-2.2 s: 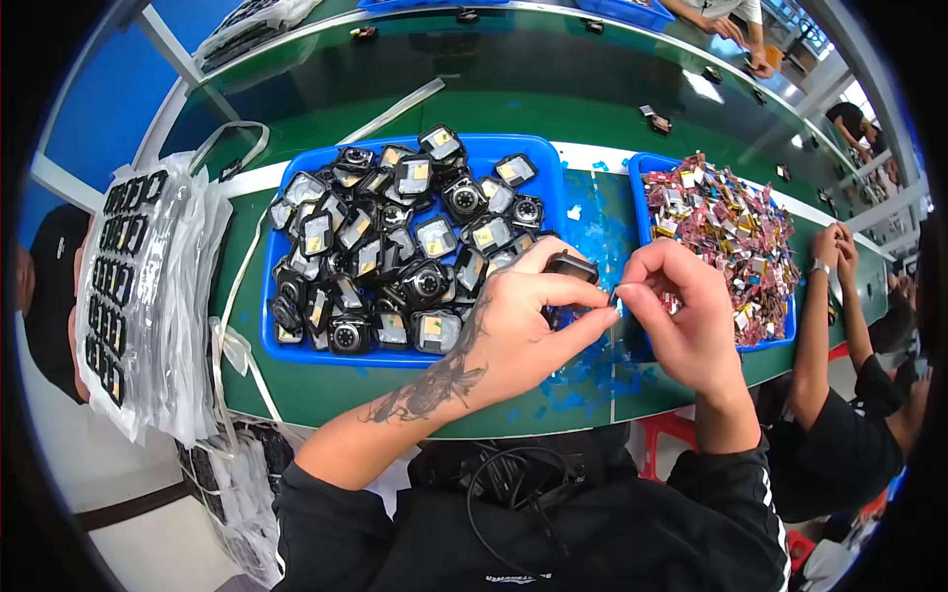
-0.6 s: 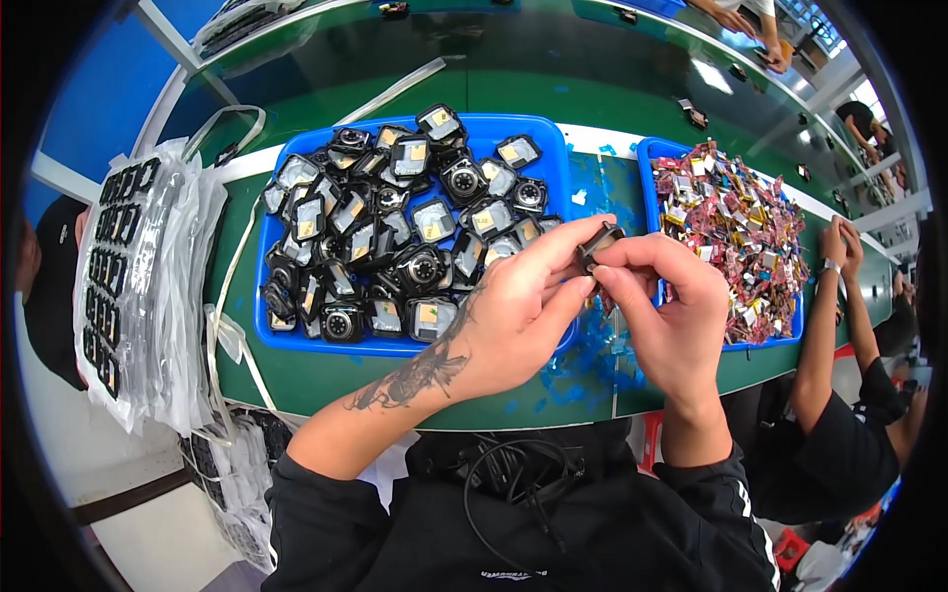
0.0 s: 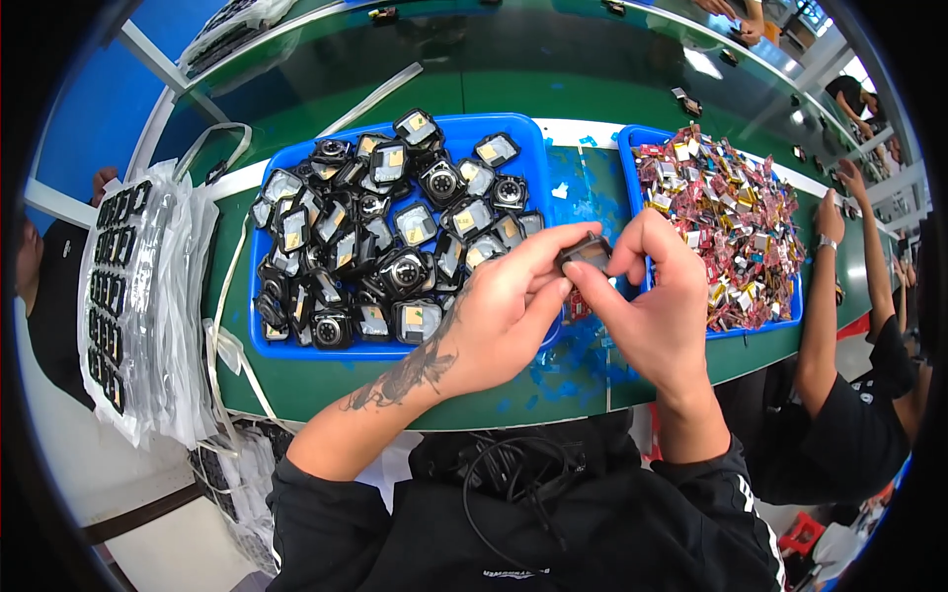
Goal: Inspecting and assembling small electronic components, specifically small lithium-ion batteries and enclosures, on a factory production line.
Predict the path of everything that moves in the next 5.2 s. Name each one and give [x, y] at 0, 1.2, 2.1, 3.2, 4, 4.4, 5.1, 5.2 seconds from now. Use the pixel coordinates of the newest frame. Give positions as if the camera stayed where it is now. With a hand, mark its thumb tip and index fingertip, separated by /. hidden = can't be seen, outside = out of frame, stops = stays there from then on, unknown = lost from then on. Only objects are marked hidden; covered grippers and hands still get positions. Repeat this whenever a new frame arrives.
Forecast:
black smartwatch case: [584, 255] [584, 277] [545, 268] [570, 69] stops
red circuit board with battery: [576, 303] [601, 292] [556, 291] [584, 75] stops
black smartwatch case: hidden hidden hidden [515, 223] [522, 236] [524, 240] [548, 260] [549, 261]
red circuit board with battery: hidden hidden hidden [677, 186] [597, 290] [591, 259] [597, 284] [594, 283]
left hand: [562, 289]/[587, 233] [579, 308]/[595, 271] [582, 292]/[583, 201] [514, 220]/[518, 190] [579, 271]/[584, 243] [572, 283]/[576, 269] [583, 303]/[584, 286] [586, 304]/[586, 291]
right hand: [591, 265]/[619, 263] [598, 295]/[620, 265] [589, 283]/[603, 221] [684, 191]/[697, 184] [611, 283]/[613, 263] [614, 254]/[622, 219] [605, 274]/[616, 269] [604, 278]/[614, 271]

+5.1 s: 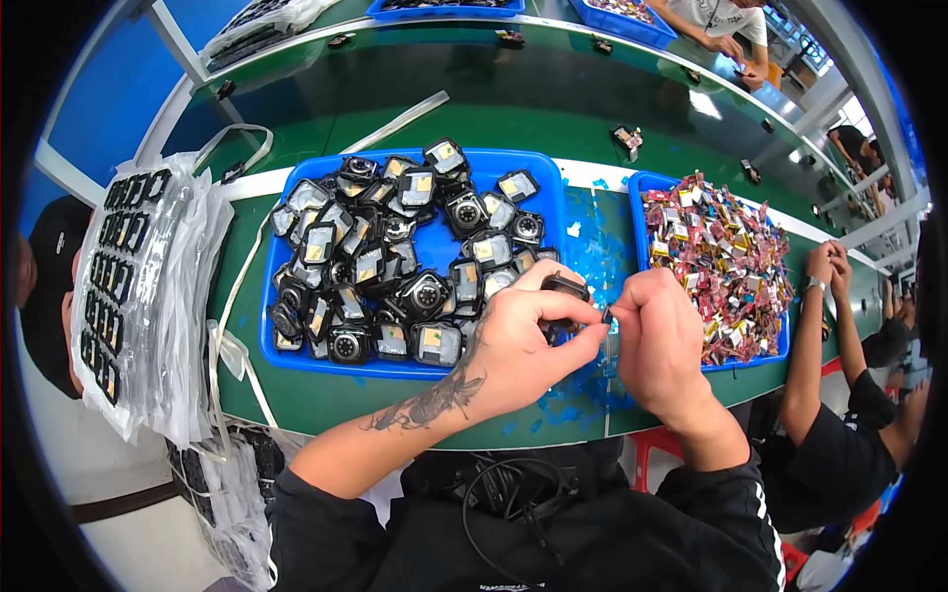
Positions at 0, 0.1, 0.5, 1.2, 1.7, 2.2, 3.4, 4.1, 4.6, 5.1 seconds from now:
black smartwatch case: [564, 293] [565, 293] [553, 276] [590, 275] [592, 275] [604, 289] [598, 298] [603, 310] [605, 300] [609, 307]
red circuit board with battery: [607, 317] [605, 315] [597, 293] [600, 305] [589, 318] [598, 327] [625, 334] [622, 329] [617, 316] [614, 320]
left hand: [593, 334]/[595, 318] [596, 335]/[597, 323] [588, 316]/[592, 311] [573, 309]/[579, 244] [576, 314]/[594, 252] [577, 316]/[604, 258] [577, 332]/[613, 307] [592, 344]/[605, 330] [586, 333]/[610, 274] [584, 334]/[610, 276]
right hand: [615, 309]/[627, 304] [613, 312]/[624, 306] [635, 298]/[625, 283] [600, 302]/[603, 286] [593, 300]/[599, 288] [592, 307]/[619, 300] [623, 352]/[628, 330] [627, 335]/[629, 327] [620, 323]/[644, 300] [611, 327]/[639, 299]

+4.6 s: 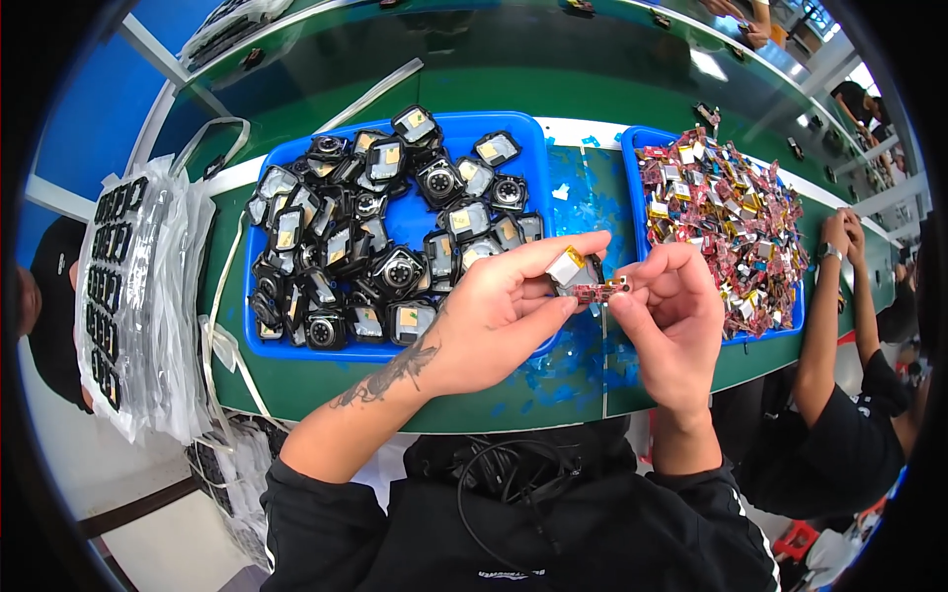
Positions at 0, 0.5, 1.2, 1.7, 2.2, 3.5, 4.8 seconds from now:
black smartwatch case: [579, 272] [589, 282] [519, 170] [579, 87] [679, 103] stops
red circuit board with battery: [592, 293] [595, 299] [510, 195] [573, 83] [674, 98] stops
red circuit board with battery: hidden hidden hidden hidden hidden [765, 206] [792, 219]
left hand: [573, 307]/[599, 240] [572, 308]/[600, 242] [479, 232]/[464, 188] [461, 243]/[449, 222] [511, 216]/[528, 199] [533, 237]/[548, 230] [540, 258]/[554, 243]
right hand: [612, 295]/[639, 269] [604, 299]/[634, 267] [608, 185]/[616, 137] [594, 97]/[609, 76] [710, 167]/[707, 156] [772, 195]/[768, 199] [799, 213]/[806, 213]

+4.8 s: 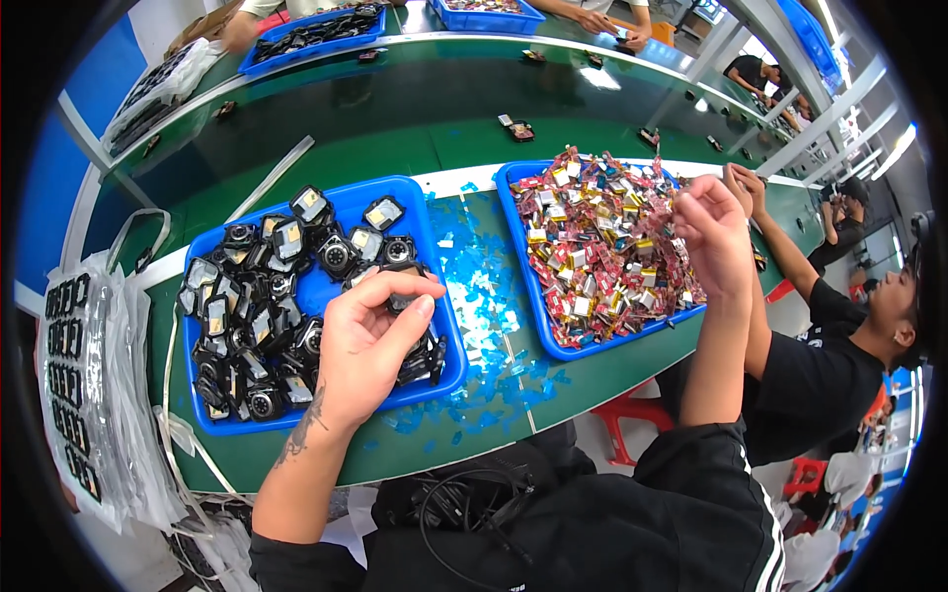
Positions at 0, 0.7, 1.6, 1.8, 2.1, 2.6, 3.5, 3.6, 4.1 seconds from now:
black smartwatch case: [406, 297] [405, 286] [429, 293] [441, 304] [438, 290] [458, 291] [461, 288] stops
red circuit board with battery: [675, 207] [646, 202] [475, 303] [484, 315] [499, 314] [480, 335] [473, 326] [470, 331] [477, 326]
left hand: [430, 306]/[440, 291] [441, 316]/[443, 291] [466, 324]/[467, 315] [473, 333]/[478, 321] [453, 311]/[465, 274] [457, 323]/[448, 251] [460, 320]/[460, 262] stops
right hand: [681, 199]/[689, 197] [635, 202]/[648, 202] [498, 338]/[494, 316] [507, 316]/[491, 289] [525, 306]/[528, 289] [473, 319]/[474, 301] [477, 308]/[470, 296] [478, 301]/[467, 290] [474, 310]/[477, 296]

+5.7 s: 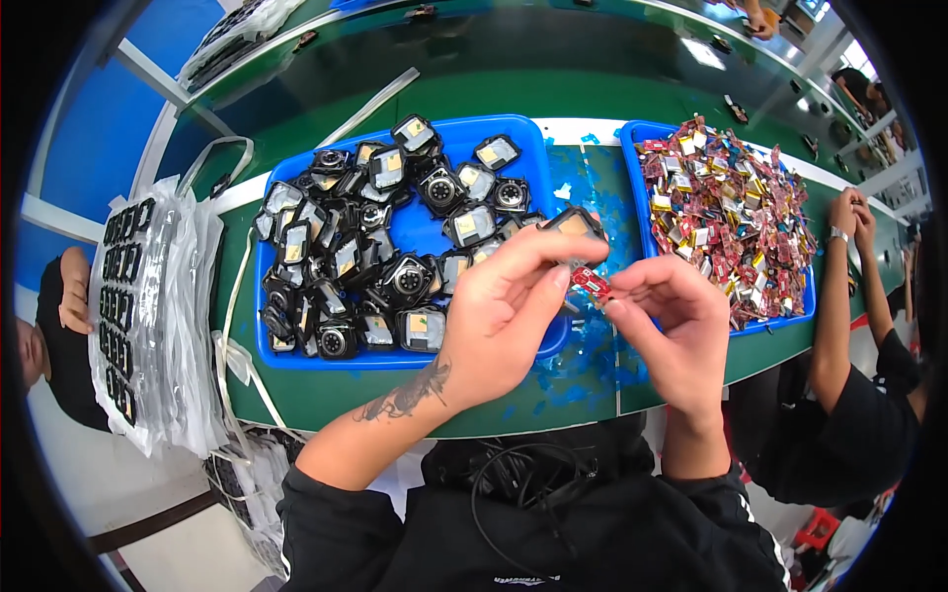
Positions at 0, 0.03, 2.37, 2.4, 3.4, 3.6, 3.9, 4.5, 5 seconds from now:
black smartwatch case: [575, 232] [574, 233] [571, 92] [573, 90] [637, 79] stops
red circuit board with battery: [590, 283] [590, 282] [562, 91] [564, 90] [628, 79] stops
black smartwatch case: hidden hidden hidden hidden [556, 262] [526, 246] [528, 263] [545, 241] [552, 253]
red circuit board with battery: hidden hidden hidden hidden [730, 166] [781, 169] [782, 191] [725, 263] [603, 272]
left hand: [558, 277]/[581, 236] [559, 282]/[592, 257] [426, 283]/[397, 262] [428, 289]/[396, 265] [550, 250]/[556, 227] [544, 250]/[542, 216] [557, 267]/[575, 258] [591, 311]/[601, 267] [586, 297]/[586, 286]
right hand: [614, 307]/[622, 272] [611, 308]/[616, 277] [573, 98]/[588, 84] [578, 91]/[593, 77] [734, 156]/[740, 149] [787, 157]/[792, 149] [788, 182]/[793, 186] [727, 239]/[737, 240] [611, 297]/[627, 291]

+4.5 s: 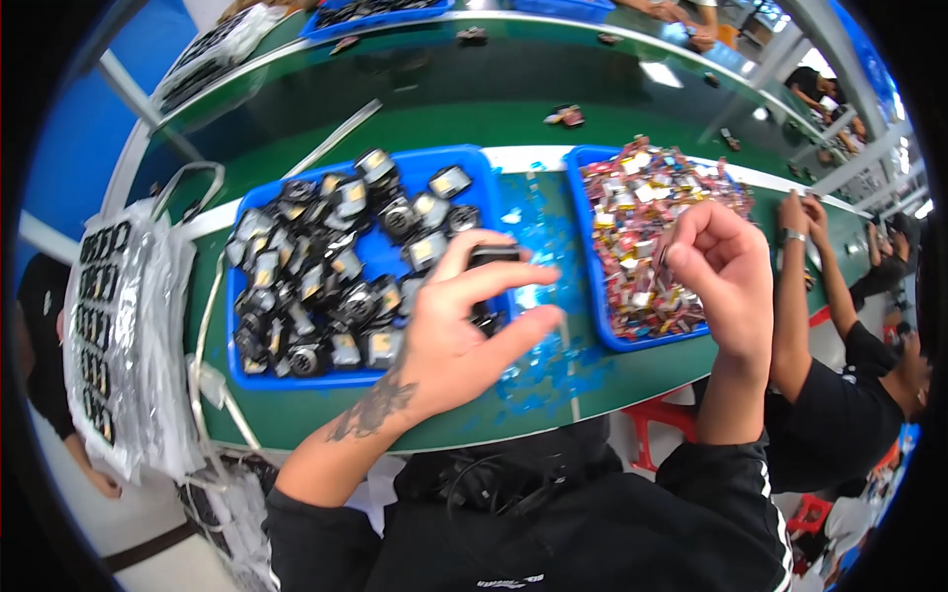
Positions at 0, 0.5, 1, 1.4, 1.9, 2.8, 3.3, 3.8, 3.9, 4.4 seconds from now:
black smartwatch case: [493, 260] [502, 272] [504, 272] [482, 263] [495, 294] [535, 265] [543, 269] [524, 262] [524, 255] [530, 295]
red circuit board with battery: [664, 269] [550, 287] [543, 310] [525, 302] [543, 322] [537, 310] [547, 321] [530, 311] [536, 309] [559, 315]
left hand: [539, 322]/[546, 282] [534, 310]/[535, 301] [535, 305]/[544, 305] [518, 285]/[526, 286] [528, 294]/[543, 280] [522, 302]/[535, 245] [521, 297]/[537, 240] [497, 279]/[529, 251] [497, 290]/[533, 270] [534, 323]/[545, 307]
right hand: [664, 247]/[675, 247] [557, 309]/[571, 301] [568, 284]/[560, 269] [578, 276]/[571, 264] [574, 291]/[566, 270] [541, 288]/[541, 276] [546, 283]/[577, 281] [548, 326]/[547, 309] [551, 323]/[549, 309] [576, 310]/[579, 304]

